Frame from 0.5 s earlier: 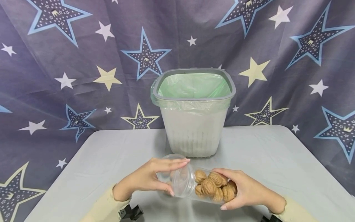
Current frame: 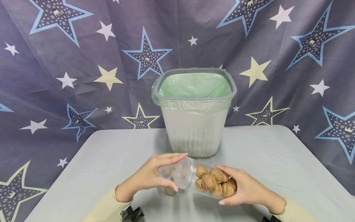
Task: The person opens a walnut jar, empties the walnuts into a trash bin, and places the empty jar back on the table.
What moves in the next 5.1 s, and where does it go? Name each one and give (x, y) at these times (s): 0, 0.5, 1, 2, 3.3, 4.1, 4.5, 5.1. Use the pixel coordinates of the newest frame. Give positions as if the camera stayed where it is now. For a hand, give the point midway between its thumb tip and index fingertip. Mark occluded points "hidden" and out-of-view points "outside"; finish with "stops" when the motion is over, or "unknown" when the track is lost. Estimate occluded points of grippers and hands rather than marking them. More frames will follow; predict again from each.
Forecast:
tall clear plastic jar: (211, 181) (209, 174) (209, 171) (217, 168) (222, 168) (221, 168) (224, 164) (234, 154)
clear round jar lid: (184, 173) (182, 164) (180, 161) (148, 150) (135, 160) (137, 160) stops
bunch of light brown walnuts: (215, 182) (214, 175) (215, 173) (222, 171) (229, 170) (227, 170) (231, 166) (240, 158)
left hand: (178, 172) (178, 163) (176, 157) (145, 149) (132, 157) (133, 159) (132, 158) (133, 140)
right hand: (211, 183) (210, 178) (211, 175) (218, 172) (225, 172) (223, 172) (226, 169) (236, 161)

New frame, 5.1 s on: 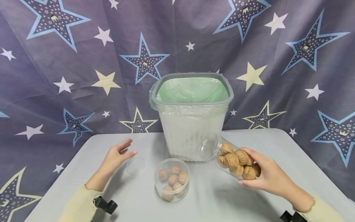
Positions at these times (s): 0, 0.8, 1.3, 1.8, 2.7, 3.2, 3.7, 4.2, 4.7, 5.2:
tall clear plastic jar: (231, 158) (242, 136) (250, 117) (249, 99) (240, 78) (232, 74) (229, 72) (229, 73) (225, 75) (218, 76)
bunch of light brown walnuts: (238, 162) (248, 140) (256, 120) (255, 104) (246, 80) (238, 75) (234, 73) (230, 76) (226, 77) (219, 78)
left hand: (131, 144) (142, 115) (146, 97) (152, 87) (160, 87) stops
right hand: (234, 165) (244, 146) (253, 127) (253, 110) (243, 87) (236, 82) (235, 79) (234, 77) (233, 77) (226, 76)

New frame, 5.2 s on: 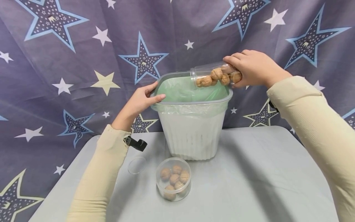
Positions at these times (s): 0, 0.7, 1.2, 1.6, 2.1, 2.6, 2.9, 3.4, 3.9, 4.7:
tall clear plastic jar: (217, 75) (221, 71) (222, 70) (222, 72) (225, 69) (227, 71) (226, 72) (225, 73) (225, 73) (220, 74)
bunch of light brown walnuts: (219, 76) (223, 72) (224, 71) (224, 74) (227, 71) (223, 75) (223, 75) (223, 75) (222, 76) (219, 77)
right hand: (226, 74) (230, 70) (232, 69) (231, 71) (234, 69) (236, 70) (234, 71) (234, 72) (234, 72) (231, 73)

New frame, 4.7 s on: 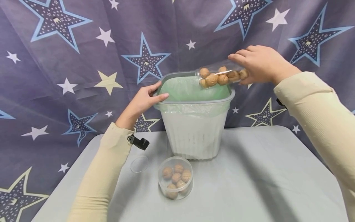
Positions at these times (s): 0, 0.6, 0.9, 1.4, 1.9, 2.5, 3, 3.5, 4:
bunch of light brown walnuts: (220, 77) (221, 79) (222, 79) (222, 78) (222, 76) (220, 74) (218, 76) (212, 81) (213, 79)

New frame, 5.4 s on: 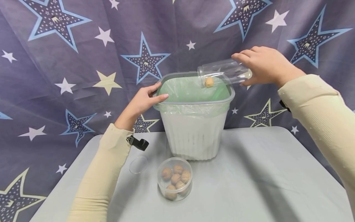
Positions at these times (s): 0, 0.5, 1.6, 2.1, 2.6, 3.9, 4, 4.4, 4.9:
right hand: (235, 71) (235, 73) (235, 72) (235, 71) (234, 72) (232, 71) (230, 69) (227, 66) (231, 67)

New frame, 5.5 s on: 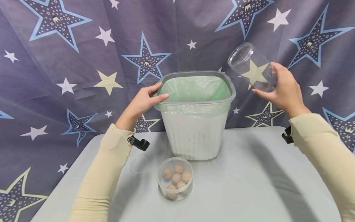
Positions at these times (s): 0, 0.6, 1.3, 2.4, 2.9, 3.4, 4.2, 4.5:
tall clear plastic jar: (254, 67) (258, 96) (247, 125) (229, 155) stops
right hand: (257, 78) (255, 106) (240, 133) (223, 160) (223, 161) (224, 161) (239, 173) (237, 179)

